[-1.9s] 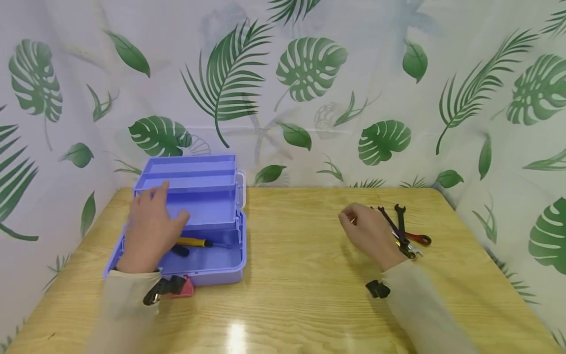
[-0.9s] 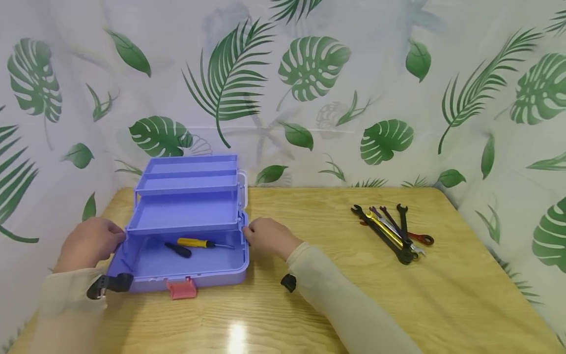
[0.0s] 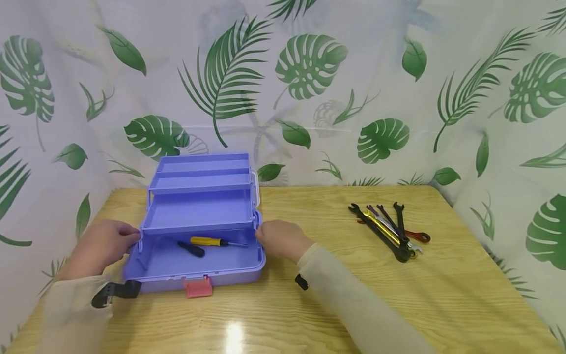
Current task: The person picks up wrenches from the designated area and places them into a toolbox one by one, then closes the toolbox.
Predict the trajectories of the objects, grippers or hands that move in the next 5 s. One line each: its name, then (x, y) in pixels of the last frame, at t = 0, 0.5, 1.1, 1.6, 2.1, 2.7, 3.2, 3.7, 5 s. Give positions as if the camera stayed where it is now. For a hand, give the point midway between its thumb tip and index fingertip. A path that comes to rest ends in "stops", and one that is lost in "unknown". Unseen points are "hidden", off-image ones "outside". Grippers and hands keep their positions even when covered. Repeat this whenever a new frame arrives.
purple toolbox: (199, 224) (221, 224) (251, 225) (278, 225) (279, 225) (282, 226) (295, 226) (301, 224) (305, 226)
left hand: (160, 233) (181, 231) (209, 229) (234, 229) (238, 217) (239, 217) (252, 217) (256, 213) (273, 200)
right hand: (273, 232) (292, 232) (318, 234) (338, 232) (341, 224) (337, 221) (349, 217) (356, 222) (359, 212)

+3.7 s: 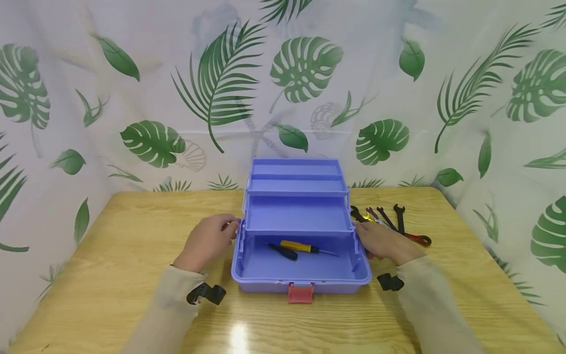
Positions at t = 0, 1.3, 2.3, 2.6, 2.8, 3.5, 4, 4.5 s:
left hand: (253, 218) (270, 205) (262, 212) stops
right hand: (355, 226) (358, 215) (361, 220) (400, 216) (405, 231) stops

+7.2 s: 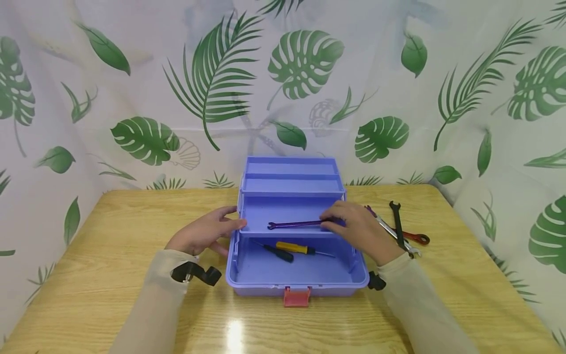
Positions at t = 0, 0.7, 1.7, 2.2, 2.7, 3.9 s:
right hand: (326, 219) (326, 221) (328, 220) (331, 219) (356, 202) (400, 238)

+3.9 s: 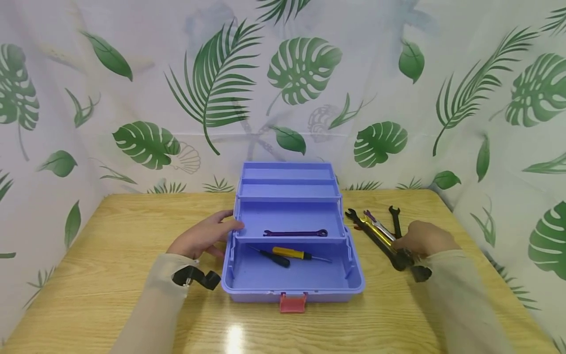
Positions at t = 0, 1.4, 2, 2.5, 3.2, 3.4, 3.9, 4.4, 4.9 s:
black wrench: (398, 230) (387, 216) (383, 206) (378, 198) (369, 184) (367, 181) (356, 177) (347, 178) (340, 183)
right hand: (399, 243) (393, 225) (391, 216) (386, 206) (381, 196) (378, 194) (372, 189) (366, 191) (361, 193)

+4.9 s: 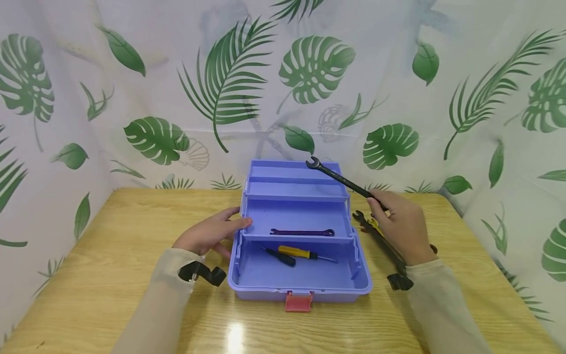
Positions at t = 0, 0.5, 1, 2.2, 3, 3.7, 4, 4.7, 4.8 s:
black wrench: (348, 184) (337, 193) (324, 210) (303, 228) (296, 228) stops
right hand: (370, 195) (362, 200) (349, 212) (327, 223) (348, 206) (356, 222) (355, 221) (346, 220) (346, 220)

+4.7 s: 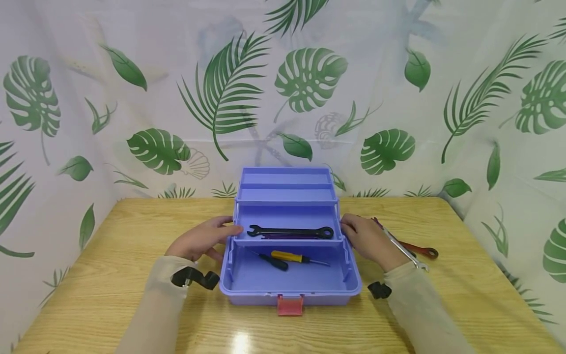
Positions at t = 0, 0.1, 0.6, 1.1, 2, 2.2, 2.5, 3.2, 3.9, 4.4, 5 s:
silver wrench: (402, 248) (402, 248) (402, 248) (402, 248) (402, 248) (402, 248) (402, 248) (401, 248) (399, 226) (397, 225) (392, 226)
right hand: (345, 224) (345, 224) (351, 221) (384, 221) (405, 254) (410, 254) (417, 257) (415, 255) (403, 225) (397, 224) (399, 230)

